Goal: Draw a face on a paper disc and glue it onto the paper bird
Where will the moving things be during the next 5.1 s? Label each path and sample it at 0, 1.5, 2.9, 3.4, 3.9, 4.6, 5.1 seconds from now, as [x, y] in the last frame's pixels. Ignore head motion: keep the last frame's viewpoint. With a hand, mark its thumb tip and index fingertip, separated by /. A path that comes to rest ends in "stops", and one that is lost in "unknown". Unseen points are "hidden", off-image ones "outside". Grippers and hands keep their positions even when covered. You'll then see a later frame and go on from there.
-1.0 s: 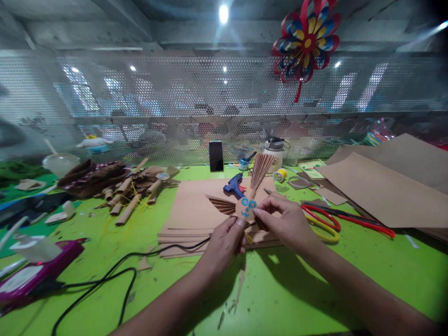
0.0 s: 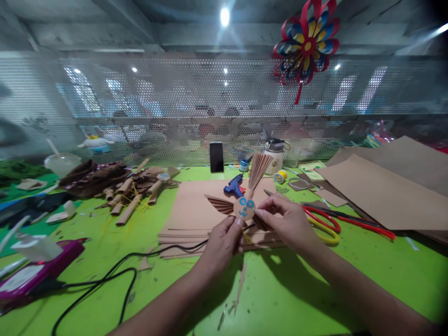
brown paper bird with blue drawn face: [245, 208] hidden [233, 199] [248, 197] [247, 198] [239, 194] [237, 194]
right hand: [257, 209]/[260, 214] [270, 193]/[266, 190] [246, 220]/[241, 212] [258, 215]/[249, 203] [260, 213]/[253, 201] [256, 215]/[255, 211] [266, 209]/[263, 190]

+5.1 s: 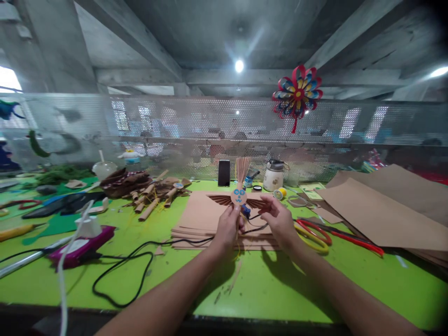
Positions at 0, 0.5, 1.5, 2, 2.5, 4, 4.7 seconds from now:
brown paper bird with blue drawn face: [239, 198] [241, 197] [234, 189] [233, 190] [232, 188] [232, 187] [238, 190]
left hand: [242, 204]/[244, 213] [246, 204]/[245, 212] [235, 199]/[238, 202] [235, 199]/[239, 200] [235, 198]/[238, 199] [231, 198]/[237, 197] [236, 201]/[243, 202]

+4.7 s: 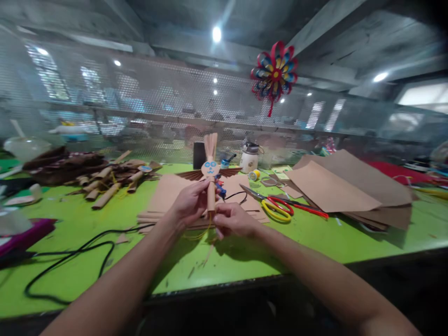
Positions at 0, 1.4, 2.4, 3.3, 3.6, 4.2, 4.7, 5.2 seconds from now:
brown paper bird with blue drawn face: [210, 171] [205, 169] [195, 170] [200, 172] [200, 171] [202, 172] [201, 172] [205, 173]
left hand: [208, 182]/[215, 183] [211, 181]/[211, 179] [202, 177]/[202, 176] [208, 179]/[208, 178] [205, 177]/[208, 179] [203, 178]/[207, 178] [204, 178]/[208, 179] [208, 180]/[212, 182]
right hand: [210, 222]/[209, 223] [206, 227]/[196, 235] [210, 212]/[216, 216] [206, 229]/[210, 232] [204, 228]/[207, 234] [203, 225]/[203, 239] [204, 226]/[205, 239] [212, 224]/[217, 227]

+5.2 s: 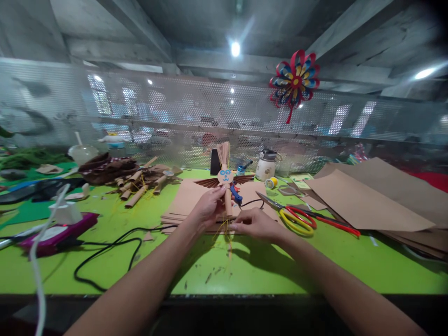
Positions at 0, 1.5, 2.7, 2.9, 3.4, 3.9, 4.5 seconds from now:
brown paper bird with blue drawn face: [225, 178] [227, 174] [228, 179] [228, 178] [231, 179] [236, 183] [230, 181]
left hand: [227, 185]/[231, 187] [229, 186]/[233, 186] [229, 190]/[235, 188] [229, 189]/[234, 188] [231, 191]/[237, 191] [233, 192]/[238, 195] [234, 191]/[237, 192]
right hand: [231, 229]/[236, 233] [228, 224]/[227, 229] [223, 230]/[221, 242] [224, 232]/[222, 243] [224, 234]/[224, 245] stops

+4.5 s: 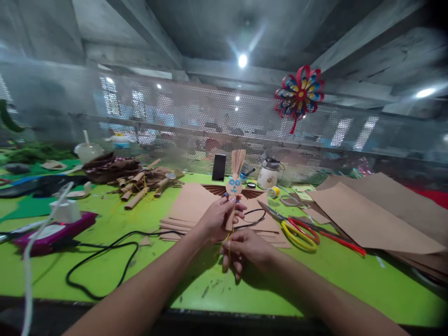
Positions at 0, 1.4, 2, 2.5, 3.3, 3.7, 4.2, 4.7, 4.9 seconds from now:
brown paper bird with blue drawn face: [234, 189] [225, 186] [230, 183] [237, 189] [260, 211] [261, 213] [258, 208] [247, 197] [237, 190]
left hand: [237, 199]/[239, 200] [231, 193]/[234, 198] [236, 193]/[235, 197] [242, 196]/[240, 204] [261, 220]/[251, 232] [261, 223]/[253, 238] [261, 218]/[253, 231] [252, 206]/[251, 210] [243, 198]/[244, 200]
right hand: [222, 245]/[222, 257] [225, 242]/[224, 256] [241, 225]/[243, 227] [271, 191]/[267, 188] [279, 184]/[275, 185] [277, 185]/[273, 186] [273, 187]/[267, 190] [284, 182]/[279, 191] [281, 184]/[280, 197]

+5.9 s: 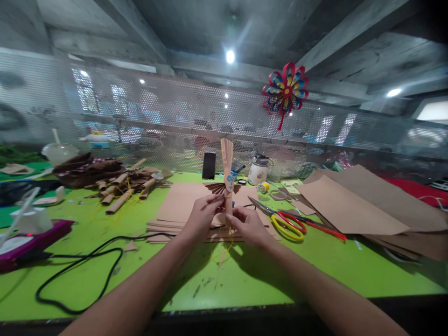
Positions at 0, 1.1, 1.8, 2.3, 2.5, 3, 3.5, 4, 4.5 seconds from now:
brown paper bird with blue drawn face: [229, 184] [233, 184] [231, 185] [237, 182] [240, 178] [250, 172] [232, 181] [228, 182] [225, 182]
left hand: [229, 199]/[231, 200] [226, 206]/[225, 211] [230, 210]/[227, 215] [237, 218]/[230, 222] [242, 232]/[234, 236] [236, 239]/[227, 247] [235, 200]/[235, 200] stops
right hand: [225, 216]/[227, 220] [231, 214]/[233, 218] [231, 215]/[233, 219] [236, 210]/[236, 214] [239, 207]/[239, 211] [244, 199]/[244, 201] [232, 211]/[234, 215] stops

